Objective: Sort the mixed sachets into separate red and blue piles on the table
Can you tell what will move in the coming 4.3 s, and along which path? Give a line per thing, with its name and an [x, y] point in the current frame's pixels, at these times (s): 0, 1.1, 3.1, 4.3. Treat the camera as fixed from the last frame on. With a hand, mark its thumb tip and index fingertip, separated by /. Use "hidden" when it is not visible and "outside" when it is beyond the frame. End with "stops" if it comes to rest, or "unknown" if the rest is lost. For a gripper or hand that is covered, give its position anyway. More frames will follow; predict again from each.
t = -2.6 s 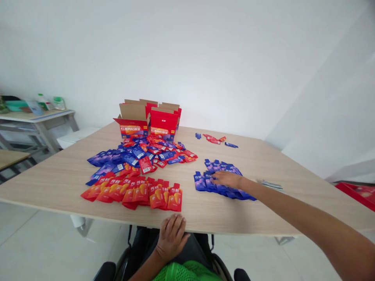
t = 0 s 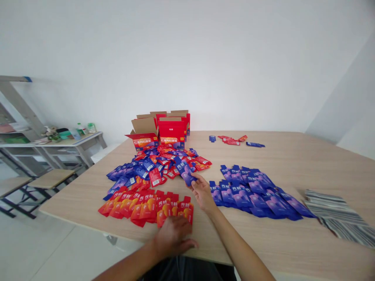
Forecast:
blue sachet: [187, 175] [187, 178] [219, 172] hidden
blue sachet: hidden hidden [189, 173] [200, 170]
left hand: [198, 251]/[188, 237] [189, 184]/[187, 179] [216, 252]/[209, 241] [215, 273]/[210, 240]
right hand: [192, 182]/[191, 175] [190, 182]/[194, 180] [225, 174]/[226, 172] [203, 168]/[198, 168]

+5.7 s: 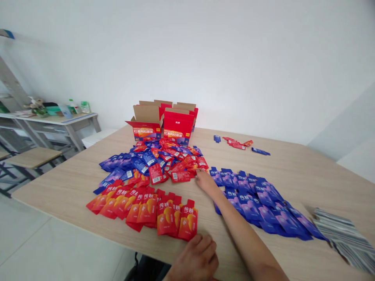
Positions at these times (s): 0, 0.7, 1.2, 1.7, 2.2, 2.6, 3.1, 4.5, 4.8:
red sachet: [195, 171] [180, 190] [182, 188] [189, 193] stops
red sachet: [180, 176] [180, 176] [180, 176] [173, 176] [178, 173] [178, 176] [180, 231] [185, 186] [179, 192]
left hand: [223, 275]/[213, 255] [221, 264]/[208, 226] [221, 263]/[206, 231] [221, 263]/[205, 229] [221, 263]/[206, 231] [216, 262]/[199, 222] [175, 232]/[185, 233] [211, 260]/[208, 244] [211, 248]/[201, 222]
right hand: [200, 177]/[195, 172] [184, 202]/[179, 198] [182, 198]/[185, 198] [174, 184]/[174, 169] [178, 176]/[176, 173] [180, 167]/[179, 173] [171, 220]/[175, 220] [184, 172]/[186, 172] [176, 181]/[178, 179]

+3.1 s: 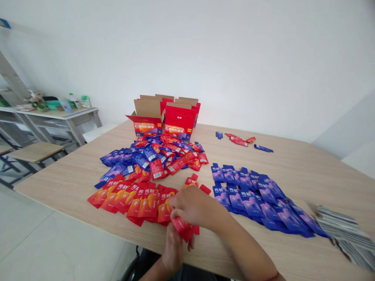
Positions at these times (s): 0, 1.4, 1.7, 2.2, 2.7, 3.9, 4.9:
red sachet: [182, 227] [187, 181] [180, 188] [179, 185] stops
red sachet: hidden hidden [195, 163] [193, 158] [199, 168] [196, 196] [188, 197]
left hand: [176, 227]/[186, 228] [213, 255]/[209, 240] [212, 243]/[203, 218] [213, 242]/[202, 218] [213, 243]/[202, 218] [214, 244]/[201, 217] [204, 235]/[200, 216]
right hand: [172, 215]/[177, 215] [186, 168]/[188, 168] [178, 177]/[179, 175] [190, 163]/[191, 160] [203, 174]/[198, 172] [193, 196]/[196, 179] [184, 188]/[185, 187]

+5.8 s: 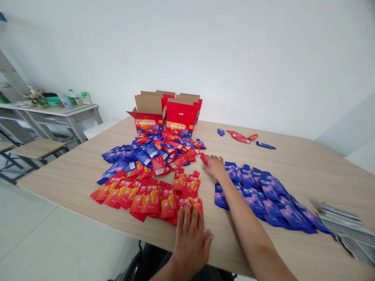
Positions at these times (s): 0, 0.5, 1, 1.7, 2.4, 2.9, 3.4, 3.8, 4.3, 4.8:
red sachet: [204, 159] [216, 151] [201, 146] [202, 153] [217, 176] [206, 183] [190, 182] [196, 183] [196, 183] [193, 186]
left hand: [212, 233]/[202, 214] [214, 235]/[202, 214] [218, 242]/[202, 214] [214, 236]/[208, 218] [186, 197]/[167, 171] [180, 190]/[177, 175] [164, 192]/[171, 183] [176, 189]/[168, 184] [179, 190]/[164, 181] [185, 192]/[176, 200]
right hand: [204, 165]/[205, 158] [215, 153]/[215, 153] [201, 148]/[203, 144] [192, 145]/[193, 155] [188, 158]/[189, 167] [180, 180]/[180, 184] [170, 190]/[172, 191] [171, 190]/[172, 186] [181, 162]/[180, 172] [176, 168]/[186, 173]

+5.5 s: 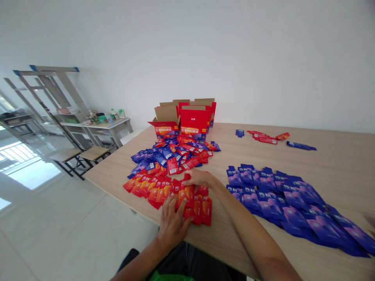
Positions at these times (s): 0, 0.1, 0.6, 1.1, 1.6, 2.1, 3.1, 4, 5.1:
red sachet: [187, 190] [187, 191] [188, 182] stops
red sachet: [191, 163] [191, 163] [190, 164] [190, 164] [191, 162] [197, 153] [186, 164] [192, 172] [196, 183]
left hand: [186, 214]/[184, 201] [185, 212]/[183, 200] [191, 220]/[197, 207] [190, 219]/[195, 203] [190, 220]/[195, 205] [194, 221]/[193, 202] [196, 225]/[187, 198] [193, 219]/[192, 206] [192, 219]/[192, 206]
right hand: [179, 188]/[185, 181] [180, 189]/[186, 182] [189, 170]/[191, 170] [184, 171]/[185, 162] [187, 168]/[186, 167] [207, 147]/[203, 150] [187, 160]/[191, 159] [191, 172]/[193, 171] [203, 165]/[201, 163]

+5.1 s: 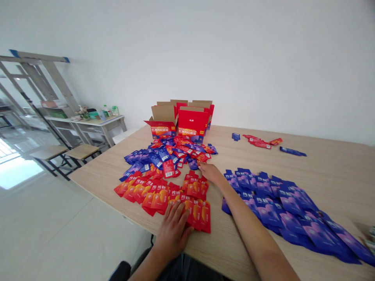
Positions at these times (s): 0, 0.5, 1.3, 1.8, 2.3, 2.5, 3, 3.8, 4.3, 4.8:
red sachet: [203, 158] [209, 162] [230, 166] [211, 150] [183, 184] [181, 183] [175, 177] [178, 178] [185, 194] [190, 197]
left hand: [190, 226]/[189, 212] [190, 226]/[189, 212] [191, 227]/[190, 211] [194, 242]/[194, 213] [174, 180]/[176, 175] [176, 176]/[174, 177] [175, 178]/[170, 179] [183, 184]/[174, 169] [185, 193]/[181, 182] [189, 202]/[187, 188]
right hand: [201, 168]/[198, 165] [211, 170]/[215, 163] [230, 160]/[234, 160] [217, 153]/[215, 149] [186, 190]/[180, 179] [176, 190]/[176, 181] [179, 180]/[179, 184] [176, 178]/[180, 180] [206, 165]/[207, 164] [214, 173]/[207, 165]

